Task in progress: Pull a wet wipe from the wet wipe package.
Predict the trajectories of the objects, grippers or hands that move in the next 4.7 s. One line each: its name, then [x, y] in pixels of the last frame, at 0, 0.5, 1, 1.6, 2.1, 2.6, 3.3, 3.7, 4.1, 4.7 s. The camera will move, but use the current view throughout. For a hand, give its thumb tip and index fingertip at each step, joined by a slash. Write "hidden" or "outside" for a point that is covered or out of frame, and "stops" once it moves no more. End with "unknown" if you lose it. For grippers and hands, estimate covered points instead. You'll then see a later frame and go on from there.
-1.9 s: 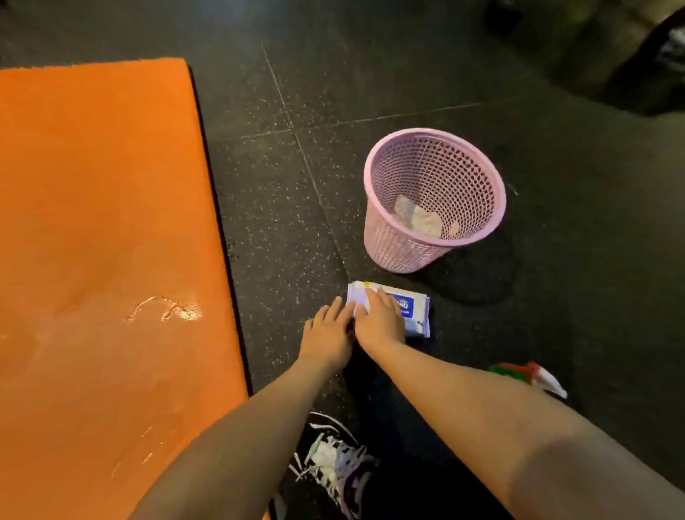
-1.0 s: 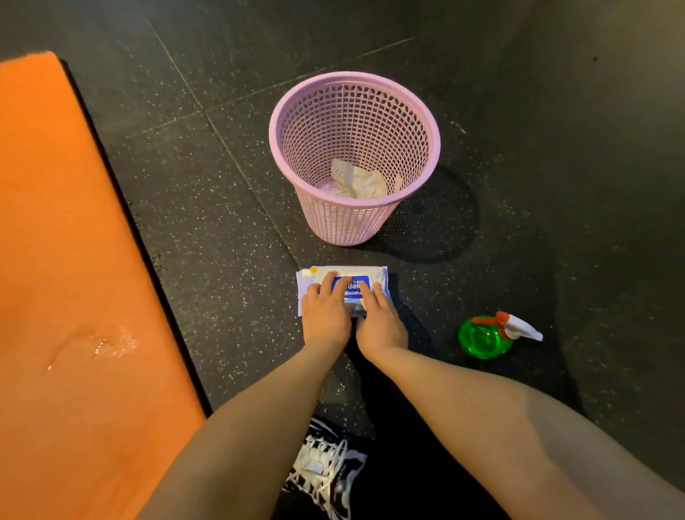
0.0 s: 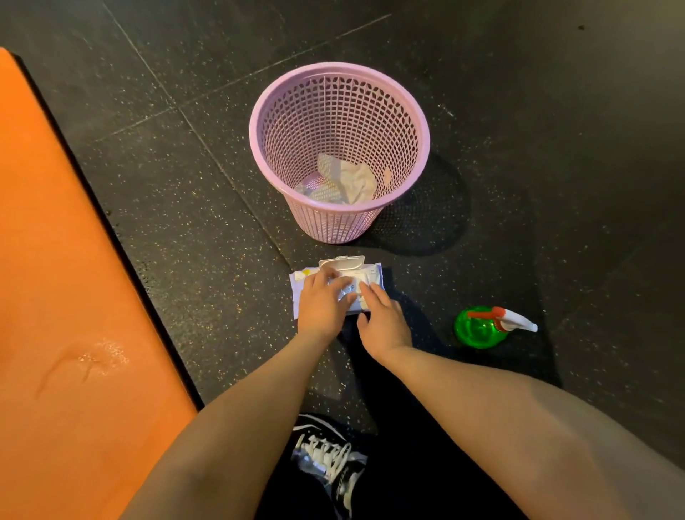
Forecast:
white wet wipe: hidden hidden hidden hidden hidden hidden [327, 282] [327, 300] [324, 354] [334, 348]
left hand: [351, 293]/[348, 281] [352, 282]/[346, 280] [343, 286]/[344, 278] [336, 287]/[341, 287] [337, 286]/[337, 287] [339, 293]/[334, 290] [307, 273]/[314, 277] [314, 285]/[314, 288] [344, 317]/[342, 287] [326, 314]/[334, 290]
right hand: [364, 312]/[363, 281] [354, 327]/[364, 281] [349, 324]/[362, 281] [351, 316]/[356, 271] [351, 307]/[356, 276] [347, 306]/[355, 279] [345, 312]/[355, 280] [347, 313]/[356, 284] [354, 321]/[367, 278] [355, 333]/[354, 291]

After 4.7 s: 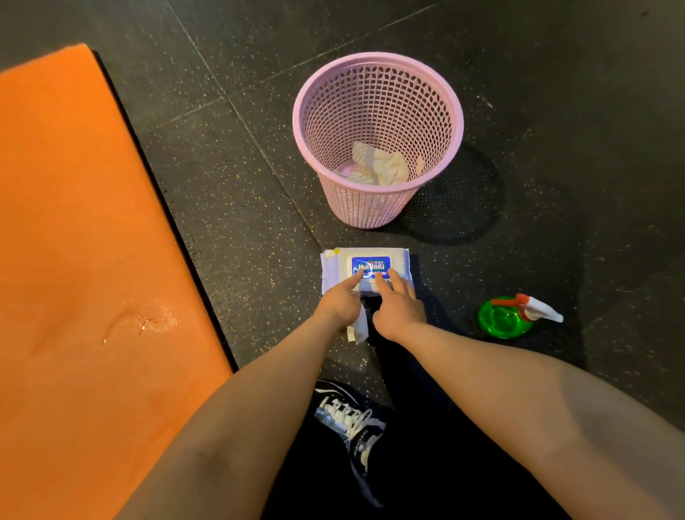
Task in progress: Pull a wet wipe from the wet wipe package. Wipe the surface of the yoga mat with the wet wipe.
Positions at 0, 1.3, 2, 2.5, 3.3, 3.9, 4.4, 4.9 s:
white and blue wet wipe package: [366, 270] [286, 369] hidden hidden hidden hidden hidden hidden
white wet wipe: [358, 325] outside outside outside outside outside outside outside
left hand: [353, 292]/[361, 271] outside outside outside outside outside outside outside
right hand: [379, 312]/[380, 273] outside outside outside outside outside outside outside

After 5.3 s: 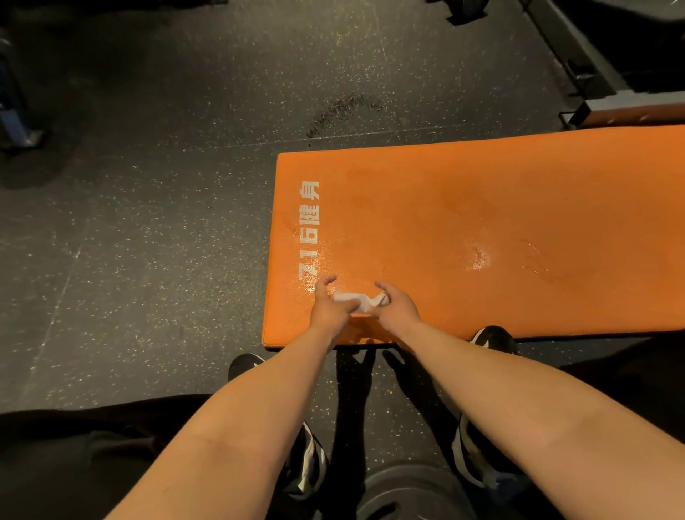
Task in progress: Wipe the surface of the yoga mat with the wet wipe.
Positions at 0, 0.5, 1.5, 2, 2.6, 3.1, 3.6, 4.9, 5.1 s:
white wet wipe: [361, 302] [352, 324] [339, 303] [348, 296] [347, 307] [316, 321] [326, 299] [293, 320] [304, 312]
orange yoga mat: [503, 238] [503, 238] [503, 238] [503, 238] [503, 238] [446, 238] [459, 238] [447, 233] [439, 237]
left hand: [359, 304]/[340, 279] [340, 298]/[339, 312] [332, 295]/[327, 299] [340, 286]/[340, 299] [308, 333]/[305, 320] [298, 340]/[288, 321] [299, 308]/[278, 289] [298, 339]/[242, 325] [281, 341]/[257, 325]
right hand: [370, 310]/[373, 284] [359, 303]/[355, 308] [349, 291]/[346, 295] [356, 287]/[347, 292] [354, 305]/[348, 300] [323, 333]/[317, 325] [328, 307]/[320, 293] [296, 326]/[284, 317] [314, 326]/[299, 317]

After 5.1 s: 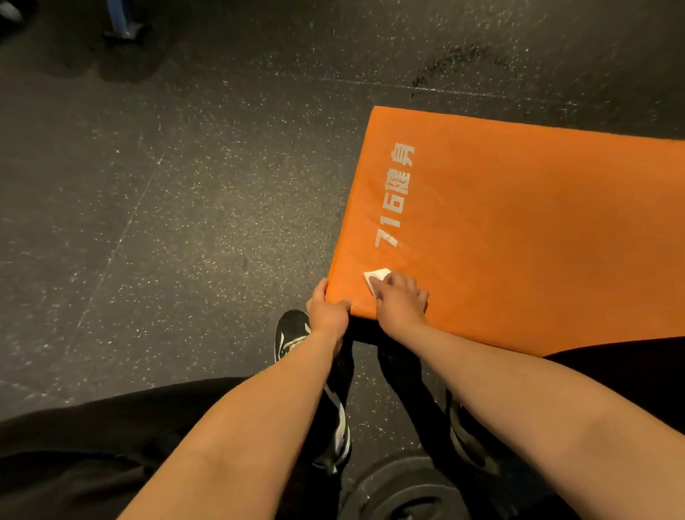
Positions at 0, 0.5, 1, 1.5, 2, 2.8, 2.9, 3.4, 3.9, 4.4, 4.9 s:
white wet wipe: [377, 280] [354, 270] [347, 275] [354, 285] [392, 287] [368, 271] [364, 271] [378, 301] [389, 311] [401, 279] [394, 260]
orange yoga mat: [541, 236] [512, 221] [513, 225] [530, 236] [547, 242] [543, 231] [541, 231] [562, 240] [571, 246] [562, 240] [531, 230]
left hand: [347, 303]/[324, 279] [333, 300]/[327, 281] [325, 301]/[324, 282] [325, 314]/[329, 293] [345, 306]/[337, 284] [357, 299]/[349, 278] [356, 300]/[348, 279] [359, 310]/[348, 286] [372, 315]/[365, 291] [362, 300]/[356, 273] [356, 281]/[353, 263]
right hand: [384, 297]/[369, 283] [357, 288]/[346, 272] [345, 291]/[335, 279] [354, 299]/[346, 292] [394, 304]/[384, 292] [366, 290]/[356, 269] [364, 290]/[352, 270] [377, 322]/[369, 306] [397, 325]/[385, 306] [396, 296]/[394, 272] [389, 274]/[390, 253]

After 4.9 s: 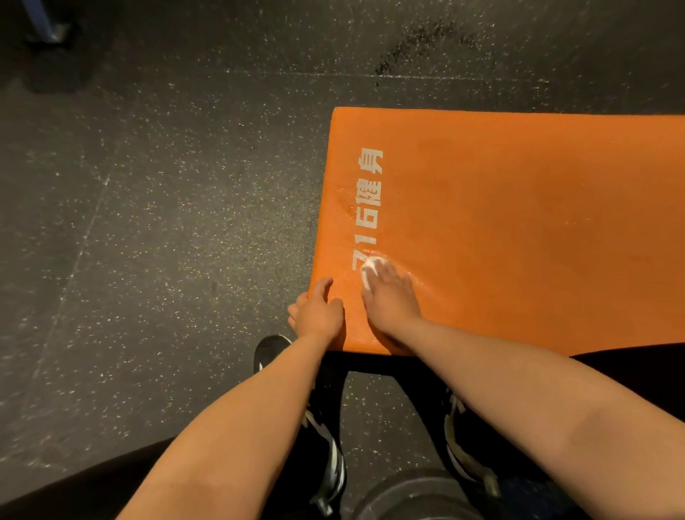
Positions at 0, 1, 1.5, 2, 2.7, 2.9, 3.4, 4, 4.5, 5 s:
white wet wipe: [372, 270] [352, 272] [362, 271] [384, 263] [349, 257] [383, 251] [365, 246] [345, 254] [369, 264] [365, 253]
orange yoga mat: [514, 233] [510, 242] [509, 242] [513, 242] [524, 243] [522, 244] [506, 244] [518, 247] [527, 252] [511, 247]
left hand: [334, 299]/[328, 278] [333, 323]/[312, 292] [327, 314]/[314, 288] [335, 304]/[323, 282] [333, 281]/[325, 262] [342, 280]/[333, 257] [331, 280]/[329, 257] [324, 282]/[327, 256] [322, 297]/[326, 266] [324, 288]/[321, 259]
right hand: [368, 287]/[367, 263] [354, 287]/[342, 268] [364, 286]/[358, 266] [378, 280]/[383, 258] [349, 269]/[342, 255] [377, 266]/[381, 246] [360, 260]/[357, 240] [348, 270]/[342, 250] [369, 281]/[364, 261] [361, 268]/[358, 248]

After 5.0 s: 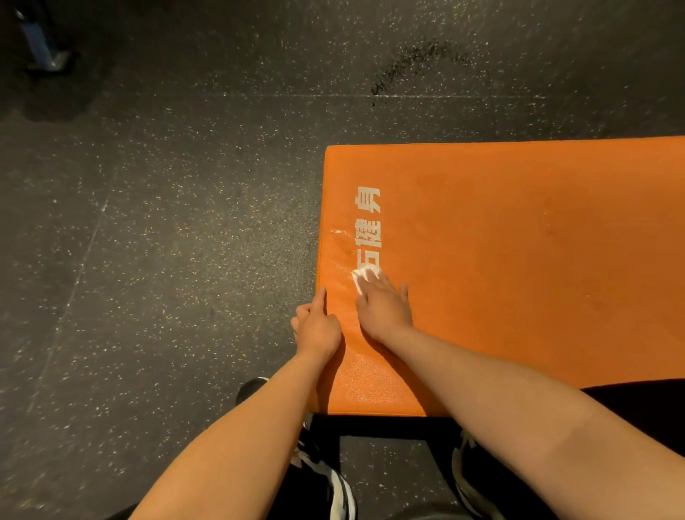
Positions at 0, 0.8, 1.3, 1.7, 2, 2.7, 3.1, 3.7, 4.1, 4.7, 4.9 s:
white wet wipe: [365, 278] [345, 268] [367, 257] [359, 240] [342, 234] [361, 219] [359, 232] [363, 230] [387, 213] [335, 217] [356, 208]
orange yoga mat: [514, 271] [493, 269] [499, 270] [492, 272] [489, 272] [484, 273] [485, 275] [486, 278] [487, 274] [480, 269] [480, 270]
left hand: [324, 315]/[321, 285] [318, 296]/[316, 275] [329, 289]/[324, 268] [325, 270]/[323, 247] [326, 258]/[324, 234] [325, 261]/[319, 240] [326, 265]/[328, 240] [337, 257]/[332, 234] [332, 243]/[330, 223] [330, 238]/[324, 219] [329, 239]/[320, 220]
right hand: [362, 293]/[357, 271] [353, 279]/[342, 260] [367, 273]/[366, 253] [358, 255]/[355, 234] [343, 250]/[337, 233] [360, 235]/[352, 215] [360, 246]/[355, 228] [358, 248]/[358, 226] [375, 232]/[381, 211] [338, 237]/[328, 215] [359, 222]/[356, 200]

